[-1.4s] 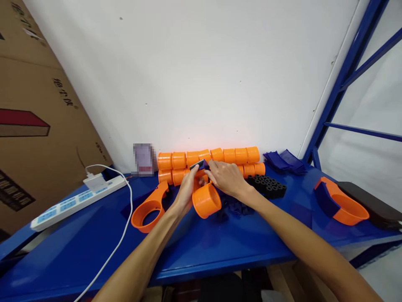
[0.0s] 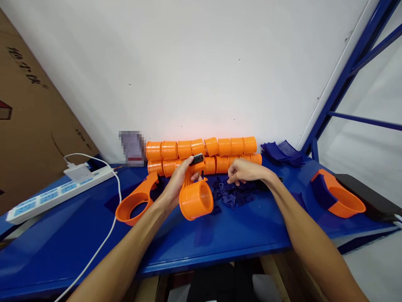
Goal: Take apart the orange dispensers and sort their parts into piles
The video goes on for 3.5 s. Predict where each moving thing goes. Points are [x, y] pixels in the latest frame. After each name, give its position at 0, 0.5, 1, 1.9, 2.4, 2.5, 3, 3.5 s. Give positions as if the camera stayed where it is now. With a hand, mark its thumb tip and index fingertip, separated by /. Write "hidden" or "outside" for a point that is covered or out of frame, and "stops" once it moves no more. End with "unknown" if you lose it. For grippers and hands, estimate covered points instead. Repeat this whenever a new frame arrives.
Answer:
small black roller: [198, 159] [205, 164] [213, 157] [284, 166] [277, 188] [273, 190] [269, 190] [268, 190]
left hand: [197, 155]/[194, 172] [205, 161]/[207, 168] [198, 159]/[205, 160] [195, 158]/[202, 158] [195, 157]/[204, 156] [195, 157]/[204, 157] [198, 158]/[202, 159] [202, 159]/[208, 160]
right hand: [228, 182]/[234, 183] [209, 166]/[209, 159] [221, 158]/[221, 156] [288, 163]/[289, 163] [278, 190]/[276, 187] [280, 192]/[276, 188] [277, 191]/[274, 188] [271, 184]/[272, 181]

